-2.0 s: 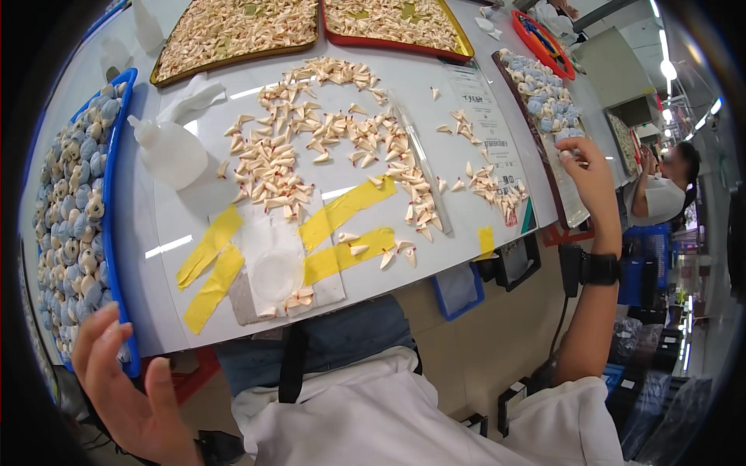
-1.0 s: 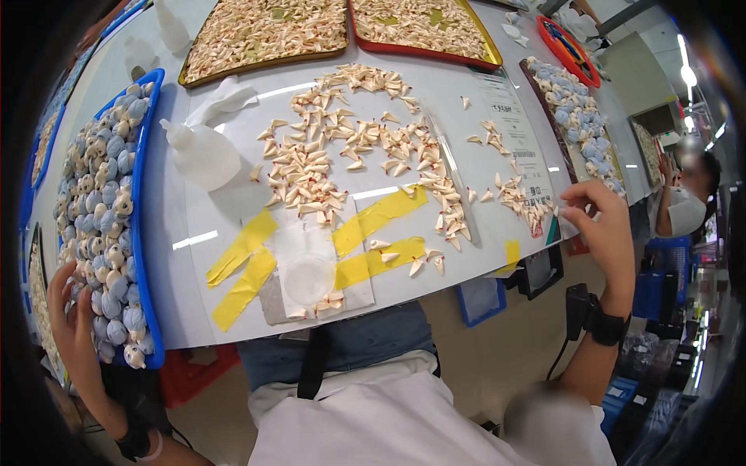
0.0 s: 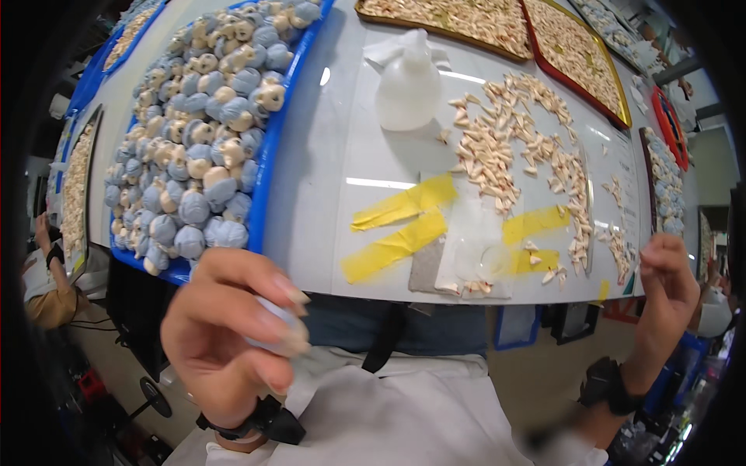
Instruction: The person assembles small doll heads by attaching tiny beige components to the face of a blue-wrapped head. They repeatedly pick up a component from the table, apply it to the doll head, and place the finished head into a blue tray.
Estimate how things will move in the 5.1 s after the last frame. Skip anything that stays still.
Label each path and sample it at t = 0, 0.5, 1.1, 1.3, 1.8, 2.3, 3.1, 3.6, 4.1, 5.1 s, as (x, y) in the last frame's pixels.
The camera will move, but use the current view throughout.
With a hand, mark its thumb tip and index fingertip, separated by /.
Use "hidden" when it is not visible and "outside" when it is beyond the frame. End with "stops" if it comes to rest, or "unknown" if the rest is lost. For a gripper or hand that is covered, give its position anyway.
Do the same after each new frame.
blue-haired doll head: (275, 326) (395, 319) (420, 326) (421, 336) (444, 366) (382, 316) (368, 330) (381, 331) (409, 321) (438, 353)
small beige doll ear: hidden (573, 239) (506, 250) (532, 302) (456, 367) (390, 332) (373, 345) (361, 334) (385, 309) hidden
small beige doll ear: hidden hidden hidden hidden hidden hidden hidden (571, 230) (509, 256) (450, 360)
left hand: (306, 391)/(261, 307) (422, 361)/(394, 293) (416, 385)/(424, 306) (420, 391)/(421, 316) (461, 388)/(448, 342) (413, 358)/(380, 293) (404, 389)/(367, 305) (414, 379)/(379, 306) (412, 388)/(410, 346) (457, 413)/(431, 328)
right hand: (642, 266)/(647, 258) (576, 244)/(592, 228) (539, 250)/(541, 237) (527, 299)/(554, 280) (470, 341)/(472, 360) (582, 211)/(588, 197) (626, 229)/(630, 205) (578, 237)/(588, 226) (535, 266)/(536, 256) (470, 355)/(466, 362)

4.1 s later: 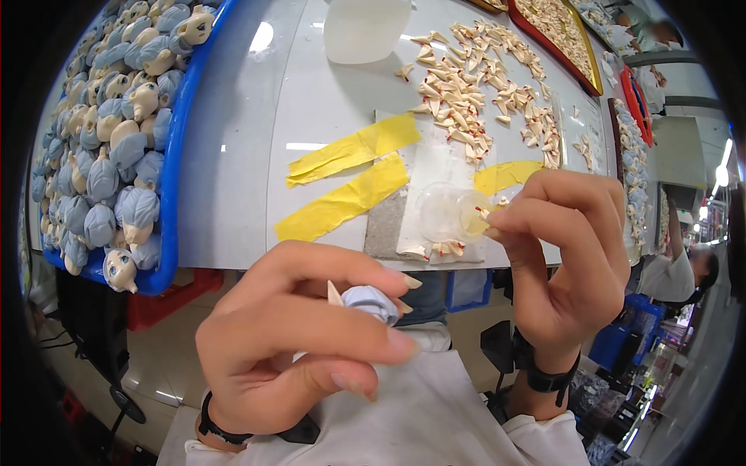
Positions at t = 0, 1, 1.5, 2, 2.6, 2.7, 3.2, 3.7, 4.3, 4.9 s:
blue-haired doll head: (368, 308) (411, 345) (600, 246) (641, 196) hidden hidden hidden hidden hidden hidden
blue-haired doll head: hidden hidden hidden hidden hidden hidden hidden hidden (327, 341) (364, 340)
small beige doll ear: (484, 213) (426, 349) hidden hidden hidden hidden hidden hidden hidden hidden
left hand: (387, 400)/(373, 340) (446, 417)/(398, 312) (426, 369)/(408, 295) unknown
right hand: (513, 225)/(520, 213) (447, 338)/(450, 353) (606, 254)/(612, 224) (632, 212)/(638, 197) (608, 192)/(613, 188) (608, 190)/(613, 185) (599, 196)/(603, 187) (599, 176)/(602, 169) (643, 242)/(652, 238) (575, 217)/(584, 202)

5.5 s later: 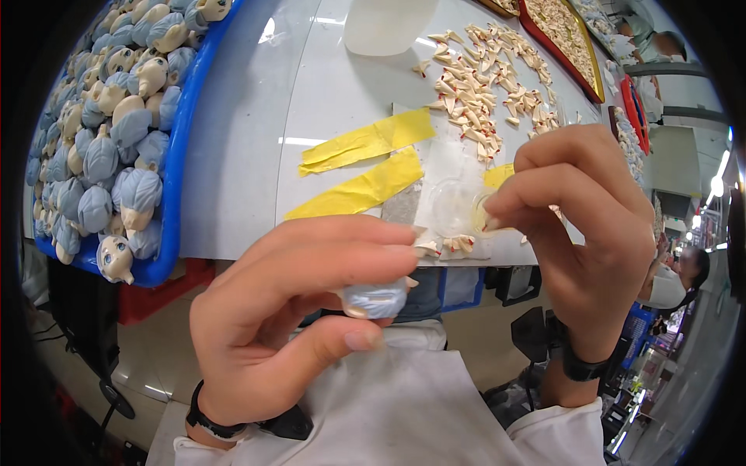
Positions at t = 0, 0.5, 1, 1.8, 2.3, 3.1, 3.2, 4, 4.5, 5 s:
blue-haired doll head: (374, 296) (427, 350) (415, 335) (316, 312) (361, 318) (410, 327) (417, 329) (440, 345) (630, 217) hidden
small beige doll ear: (490, 224) (454, 371) (443, 346) (315, 342) hidden hidden hidden hidden hidden hidden
small beige doll ear: hidden hidden hidden hidden (554, 217) (527, 282) (514, 324) (466, 335) hidden hidden
left hand: (400, 351)/(376, 262) (433, 389)/(419, 312) (430, 375)/(400, 292) (402, 389)/(299, 240) (412, 396)/(351, 305) (443, 417)/(398, 283) (454, 416)/(401, 280) (452, 365)/(455, 317) (242, 319)/(187, 245) unknown
right hand: (525, 209)/(527, 195) (452, 354)/(497, 352) (485, 293)/(522, 295) (622, 204)/(629, 189) (554, 225)/(570, 211) (508, 287)/(542, 272) (490, 338)/(530, 319) (449, 422)/(480, 281) (626, 227)/(628, 216) (604, 224)/(606, 211)

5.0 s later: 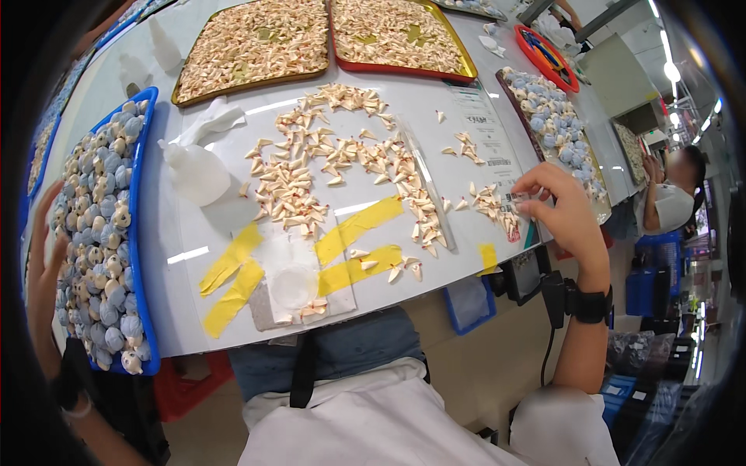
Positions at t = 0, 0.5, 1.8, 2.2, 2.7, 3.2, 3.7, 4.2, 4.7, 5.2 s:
blue-haired doll head: hidden hidden (212, 374) (218, 364) (221, 362) (247, 382) (260, 370) (275, 386) (287, 387) (243, 355)
small beige doll ear: hidden hidden (400, 208) (349, 233) (342, 245) (328, 285) (314, 270) (288, 400) (288, 386) (247, 367)
left hand: (67, 238)/(65, 189) (83, 254)/(82, 220) (208, 398)/(213, 347) (227, 383)/(224, 335) (232, 389)/(227, 345) (264, 405)/(249, 372) (272, 398)/(256, 356) (288, 413)/(262, 367) (311, 404)/(269, 363) (277, 386)/(228, 332)
right hand: (533, 202)/(529, 187) (537, 205)/(535, 195) (407, 209)/(415, 188) (348, 230)/(366, 209) (337, 244)/(354, 223) (342, 275)/(336, 261) (335, 272)/(327, 257) (295, 397)/(296, 390) (319, 355)/(297, 365) (386, 250)/(385, 236)

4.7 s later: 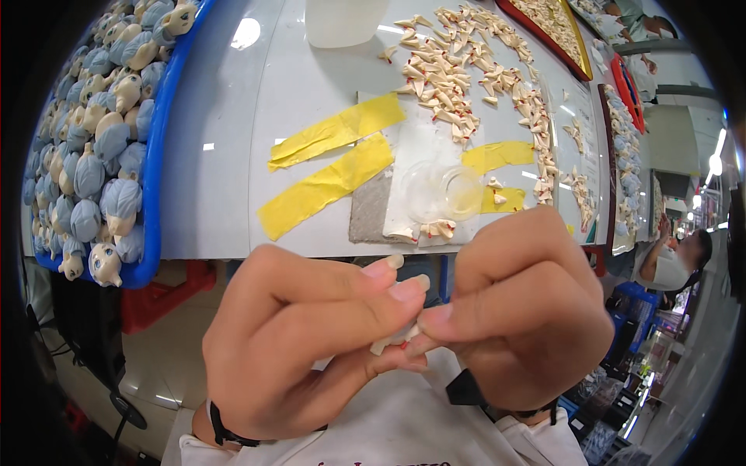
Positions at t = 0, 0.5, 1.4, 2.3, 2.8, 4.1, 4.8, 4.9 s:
blue-haired doll head: (394, 334) (332, 277) (320, 292) (278, 268) (246, 261) (324, 291) (330, 311) (324, 306)
small beige doll ear: (410, 334) (336, 297) (309, 311) (264, 285) (228, 272) hidden hidden hidden
small beige doll ear: (494, 183) (492, 184) (549, 237) hidden hidden hidden hidden hidden
small beige doll ear: (499, 198) (499, 198) (499, 198) (499, 198) (499, 198) (597, 233) (469, 185) (476, 195)
left hand: (411, 360)/(390, 296) (376, 332)/(312, 233) (378, 345)/(304, 242) (320, 306)/(262, 228) (284, 292)/(228, 218) (370, 376)/(308, 278) (372, 373)/(318, 267) (373, 366)/(314, 264)
right hand: (457, 292)/(465, 304) (514, 192)/(520, 178) (543, 249)/(554, 221) (597, 191)/(600, 180) (581, 189)/(582, 178) (592, 246)/(608, 226) (502, 200)/(505, 192) (506, 204)/(507, 196)

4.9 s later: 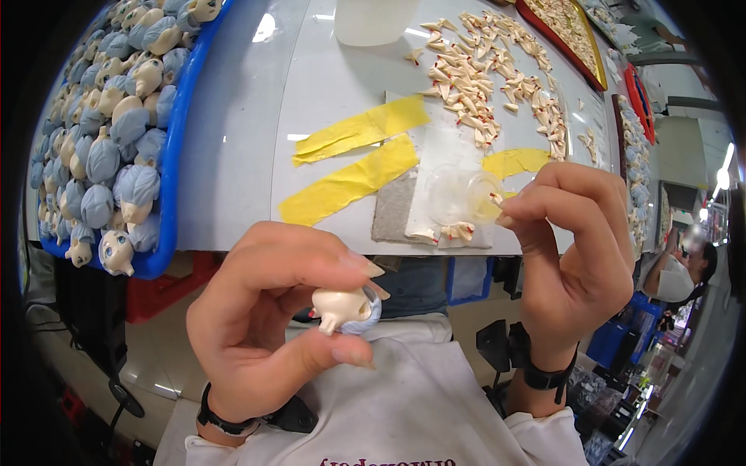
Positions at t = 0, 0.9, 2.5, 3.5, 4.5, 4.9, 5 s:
blue-haired doll head: (346, 308) (400, 322) (637, 216) hidden hidden hidden hidden
blue-haired doll head: hidden hidden hidden (77, 124) (223, 338) (334, 304) (339, 296)
small beige doll ear: (497, 199) (427, 317) hidden hidden hidden hidden hidden
small beige doll ear: hidden hidden hidden hidden hidden (542, 188) (517, 198)
left hand: (395, 369)/(335, 264) (424, 402)/(371, 273) unknown
right hand: (524, 209)/(527, 202) (436, 316)/(464, 306) (632, 221)/(640, 204) (625, 229)/(628, 227) (632, 212)/(635, 207) (553, 191)/(565, 178) (534, 193)/(546, 181)

